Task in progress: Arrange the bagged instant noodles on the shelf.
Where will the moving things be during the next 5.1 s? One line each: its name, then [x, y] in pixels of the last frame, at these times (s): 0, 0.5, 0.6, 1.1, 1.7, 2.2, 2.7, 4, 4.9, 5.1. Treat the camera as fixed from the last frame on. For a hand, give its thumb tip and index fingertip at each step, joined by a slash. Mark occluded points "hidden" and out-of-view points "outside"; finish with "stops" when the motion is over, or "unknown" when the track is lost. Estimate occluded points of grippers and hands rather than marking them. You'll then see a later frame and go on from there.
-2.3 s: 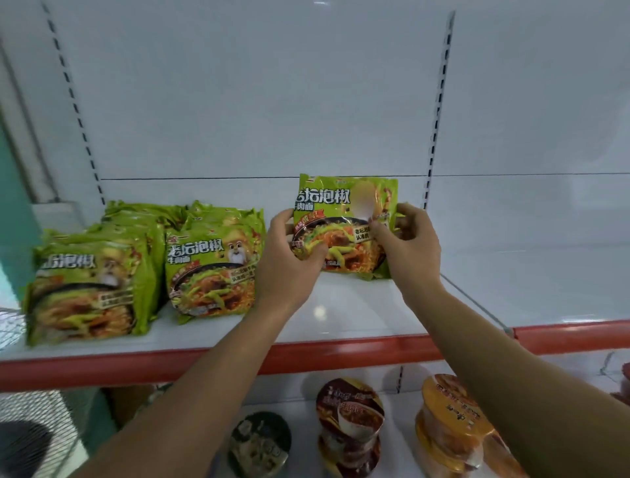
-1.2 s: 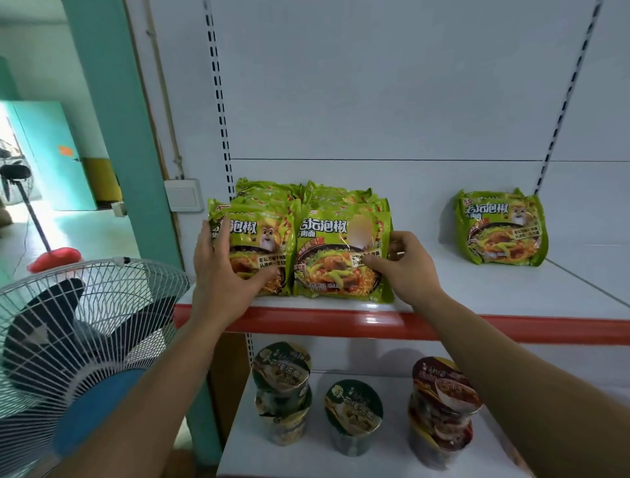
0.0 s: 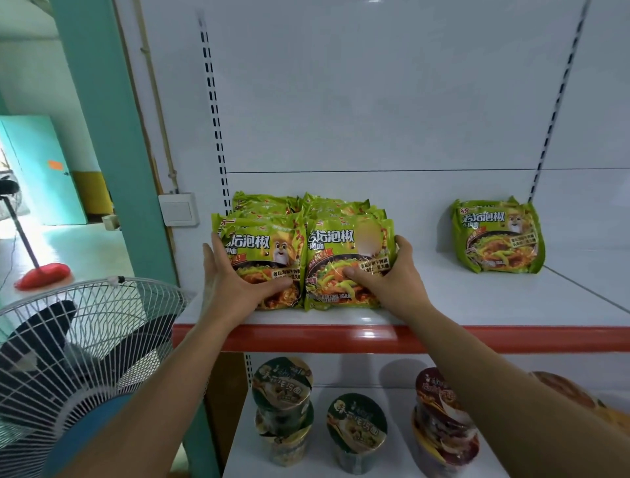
green instant noodle bag: [348, 262] [355, 269] [351, 269] [351, 269] [351, 269] [351, 269] [359, 271] [357, 271] [355, 267] [349, 270]
pair of green instant noodle bags: [498, 237] [498, 237] [498, 237] [498, 237] [500, 237] [475, 238] [412, 237] [406, 237] [413, 234] [413, 234]
left hand: [292, 277]/[218, 229] [345, 276]/[330, 244] [367, 274]/[361, 255] [492, 274]/[473, 269] [508, 245]/[472, 227] [486, 218]/[465, 181] [405, 247]/[380, 232] [398, 270]/[366, 235] [295, 268]/[253, 228] [283, 270]/[231, 224]
right hand: [344, 268]/[389, 234] [359, 256]/[401, 230] [378, 249]/[404, 230] [499, 235]/[502, 225] [506, 241]/[516, 229] [479, 239]/[489, 229] [418, 234]/[429, 223] [421, 246]/[439, 233] [382, 250]/[403, 231] [355, 268]/[396, 228]

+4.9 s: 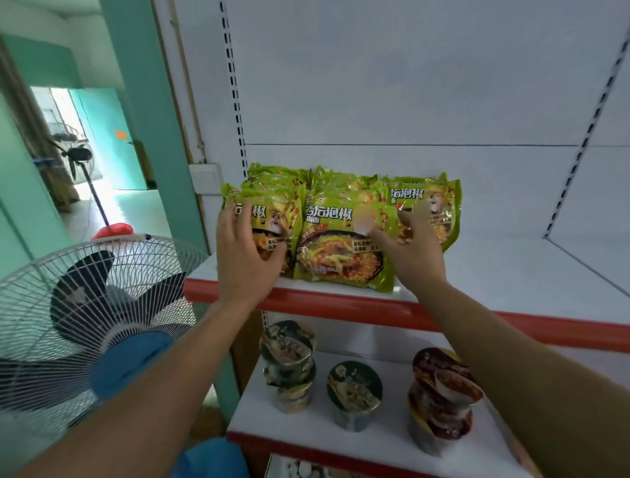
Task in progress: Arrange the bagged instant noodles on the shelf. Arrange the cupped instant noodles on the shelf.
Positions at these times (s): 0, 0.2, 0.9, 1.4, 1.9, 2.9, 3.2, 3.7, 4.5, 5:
green instant noodle bag: [262, 233] [261, 234] [255, 235] [239, 237] [232, 238] hidden hidden hidden hidden hidden
left hand: [285, 239]/[248, 199] [275, 240]/[229, 195] [263, 240]/[232, 200] [270, 245]/[269, 222] [284, 249]/[285, 231] outside outside outside outside [265, 407]/[257, 396]
right hand: [370, 227]/[398, 209] [341, 243]/[391, 206] [344, 247]/[376, 215] [349, 248]/[368, 230] [347, 243]/[368, 223] outside outside outside [331, 445]/[337, 426] [288, 422]/[307, 401]

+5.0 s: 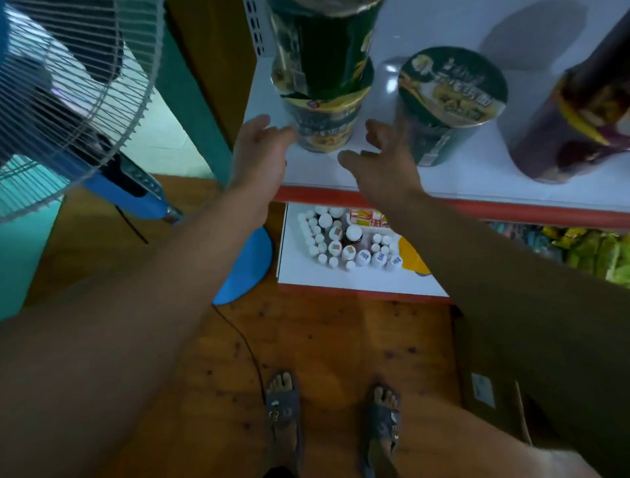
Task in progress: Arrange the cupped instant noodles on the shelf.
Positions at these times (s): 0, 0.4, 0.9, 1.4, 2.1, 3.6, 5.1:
green instant noodle cup: [324, 118] [324, 118] [314, 125] [310, 127] [302, 134] stops
left hand: [296, 126]/[273, 116] [293, 93]/[293, 77] [272, 97]/[275, 86] [268, 95]/[268, 73] [269, 89]/[261, 52] [268, 102]/[265, 62] [275, 102]/[259, 53]
right hand: [342, 147]/[368, 116] [343, 144]/[363, 96] [351, 164]/[359, 120] [327, 126]/[381, 81] [333, 125]/[345, 71] [336, 124]/[352, 91] [306, 110]/[327, 76]

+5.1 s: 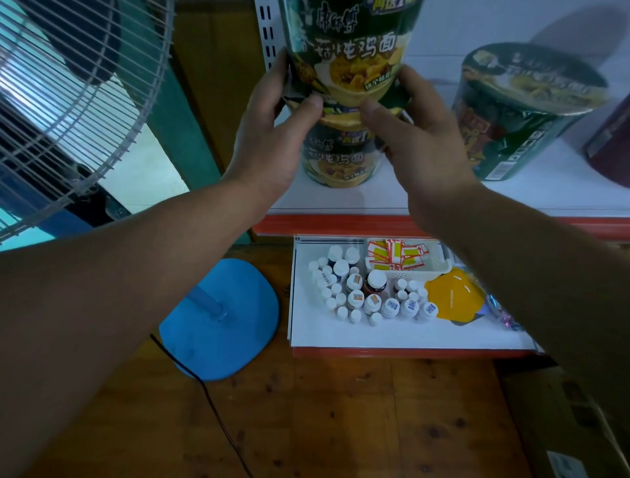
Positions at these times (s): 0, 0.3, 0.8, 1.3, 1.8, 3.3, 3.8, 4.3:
left hand: [321, 96]/[291, 51] [318, 95]/[298, 48] [329, 104]/[297, 51] [355, 103]/[355, 102] [517, 154]/[469, 112] [489, 91]/[452, 88] [480, 82]/[466, 86] [492, 103]/[487, 102]
right hand: [365, 102]/[381, 68] [361, 106]/[379, 72] [361, 112]/[386, 78] [450, 80]/[461, 58] [629, 119]/[619, 98] [551, 178]/[553, 113] [566, 170]/[563, 113] [594, 101]/[566, 104]

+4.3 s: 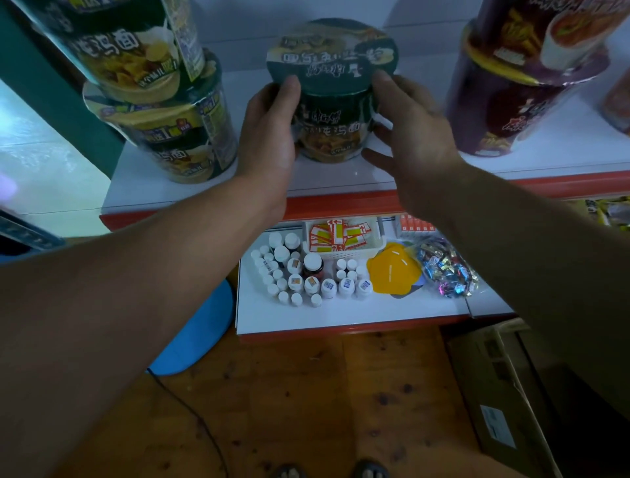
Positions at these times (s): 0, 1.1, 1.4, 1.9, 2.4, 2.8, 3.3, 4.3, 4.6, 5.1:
green instant noodle cup: [334, 91] [296, 101] [295, 101] [297, 99] [288, 98] stops
maroon instant noodle cup: [546, 32] [546, 32] [546, 32] [546, 32] [546, 32] [546, 32] [546, 32] [496, 32] [458, 41] [441, 48]
maroon instant noodle cup: [507, 106] [507, 106] [507, 106] [507, 106] [507, 106] [507, 106] [507, 106] [457, 114] [429, 118] [419, 116]
left hand: [291, 83]/[301, 82] [258, 96]/[269, 108] [257, 94]/[267, 110] [254, 91]/[261, 105] [283, 130]/[290, 134] [422, 155]/[411, 172] [553, 126]/[522, 137] [462, 137]/[448, 102] [432, 137]/[402, 106] [407, 146]/[384, 106]
right hand: [377, 75]/[378, 77] [338, 87]/[343, 86] [338, 86]/[343, 84] [338, 87]/[345, 88] [371, 96]/[378, 98] [533, 89]/[522, 88] [598, 94]/[596, 89] [533, 106]/[534, 86] [505, 114]/[501, 94] [500, 126]/[491, 106]

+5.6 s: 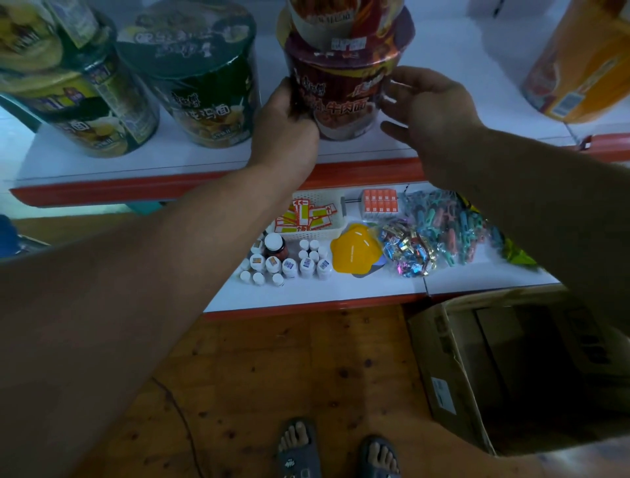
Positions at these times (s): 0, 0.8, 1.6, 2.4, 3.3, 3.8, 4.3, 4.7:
maroon instant noodle cup: [345, 22] outside outside outside outside outside outside outside
maroon instant noodle cup: [342, 92] [348, 78] [346, 91] [346, 91] [331, 96] [335, 92] [336, 94] [332, 97]
left hand: [306, 129]/[321, 89] [318, 95]/outside [312, 92]/[321, 9] [315, 100]/[307, 7] [294, 119]/[300, 41] [293, 98]/[284, 14] [300, 106]/[284, 6] [293, 104]/[289, 12]
right hand: [397, 100]/[385, 79] [440, 44]/outside [414, 30]/outside [428, 60]/outside [385, 45]/[394, 21] [398, 16]/outside [396, 27]/outside [386, 45]/[372, 15]

